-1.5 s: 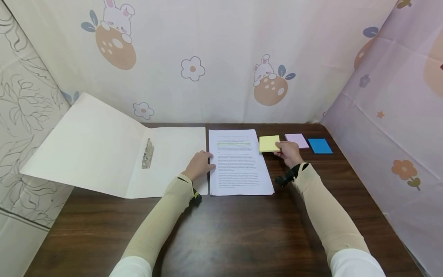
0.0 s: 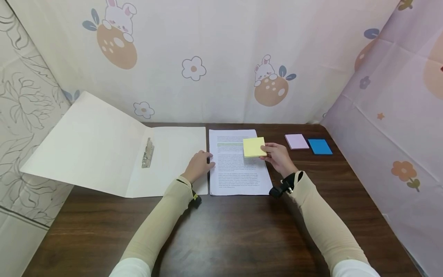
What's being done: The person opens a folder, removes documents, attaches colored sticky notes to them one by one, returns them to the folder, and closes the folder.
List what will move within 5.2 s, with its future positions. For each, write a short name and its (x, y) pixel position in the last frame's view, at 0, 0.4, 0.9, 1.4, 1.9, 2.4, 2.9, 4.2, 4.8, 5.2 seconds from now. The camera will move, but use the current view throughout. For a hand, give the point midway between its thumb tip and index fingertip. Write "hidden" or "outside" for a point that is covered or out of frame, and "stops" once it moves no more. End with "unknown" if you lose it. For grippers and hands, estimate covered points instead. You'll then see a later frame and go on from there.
yellow sticky note pad: (254, 147) (249, 148) (245, 149) (240, 152) (236, 153) (233, 156) (233, 156) (230, 160) stops
left hand: (219, 160) (221, 160) (222, 157) (225, 154) (228, 151) (231, 152) (231, 154) stops
right hand: (269, 146) (264, 147) (260, 148) (256, 150) (251, 152) (249, 155) (248, 155) (236, 162) stops

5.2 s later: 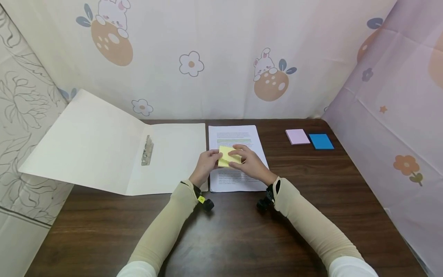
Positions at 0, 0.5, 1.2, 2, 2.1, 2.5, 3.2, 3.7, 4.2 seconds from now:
right hand: (236, 159) (240, 157) (234, 162) (238, 161) (239, 162) (239, 158) (242, 151) (245, 156) (245, 155)

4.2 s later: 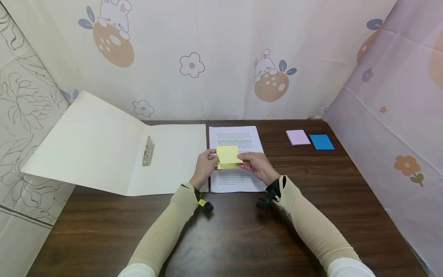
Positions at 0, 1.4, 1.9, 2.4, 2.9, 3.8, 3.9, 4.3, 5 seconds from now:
yellow sticky note pad: (227, 165) (217, 158) (215, 159) (211, 159) (209, 162) (200, 171) (198, 171) (192, 177) (183, 193)
single yellow sticky note: (228, 155) (242, 149) (242, 151) stops
left hand: (226, 154) (215, 153) (213, 152) (210, 152) (208, 153) (200, 161) (198, 162) (194, 168) (186, 183)
right hand: (245, 156) (254, 149) stops

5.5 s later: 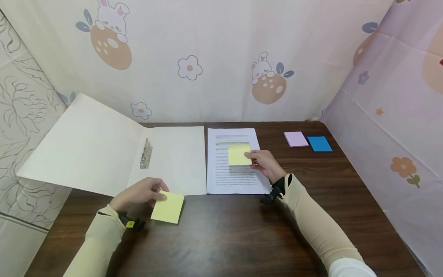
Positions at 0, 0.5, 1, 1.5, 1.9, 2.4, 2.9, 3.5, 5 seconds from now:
yellow sticky note pad: (167, 207) (151, 214) (138, 216) stops
left hand: (172, 197) (155, 206) (140, 207) (141, 203) (153, 188) (163, 174) (168, 163) (177, 158) (207, 155)

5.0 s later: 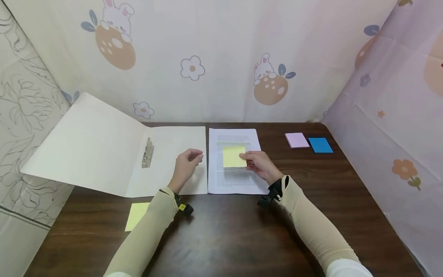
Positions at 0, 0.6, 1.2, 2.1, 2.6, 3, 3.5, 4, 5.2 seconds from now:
single yellow sticky note: (234, 157) (230, 157) (229, 159) (227, 153) (226, 153) (226, 153) stops
left hand: (209, 154) (220, 154) (225, 153) (224, 149) (224, 150) (224, 151) (224, 152) (225, 153) (224, 158)
right hand: (247, 156) (243, 156) (241, 157) (242, 151) (240, 151) (241, 153) (240, 154) (241, 155) (229, 152)

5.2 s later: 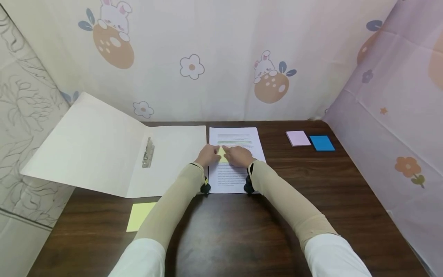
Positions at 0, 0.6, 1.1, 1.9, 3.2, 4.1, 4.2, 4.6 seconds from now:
left hand: (225, 157) (224, 157) (224, 157) (223, 158) (216, 154) stops
right hand: (230, 151) (238, 151) (241, 151) (244, 151) (278, 137) (299, 138) stops

